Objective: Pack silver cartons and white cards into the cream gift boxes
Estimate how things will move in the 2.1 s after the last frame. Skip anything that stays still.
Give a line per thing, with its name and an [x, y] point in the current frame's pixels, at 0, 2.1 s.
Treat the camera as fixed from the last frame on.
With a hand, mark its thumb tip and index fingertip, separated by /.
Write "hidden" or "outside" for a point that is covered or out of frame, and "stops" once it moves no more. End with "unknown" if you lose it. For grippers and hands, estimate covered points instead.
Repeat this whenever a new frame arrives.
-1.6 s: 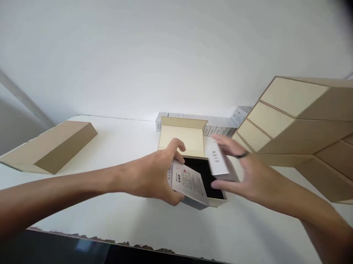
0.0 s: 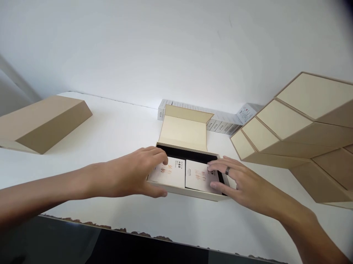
left hand: [168, 191]/[167, 171] [182, 205]/[190, 176]
right hand: [213, 182]/[207, 173] [195, 193]/[200, 188]

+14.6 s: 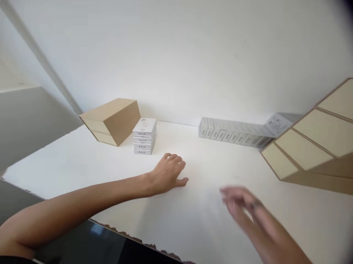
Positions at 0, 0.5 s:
left hand: [187, 179]/[182, 173] [142, 210]/[139, 190]
right hand: [227, 205]/[223, 196] [206, 134]/[228, 129]

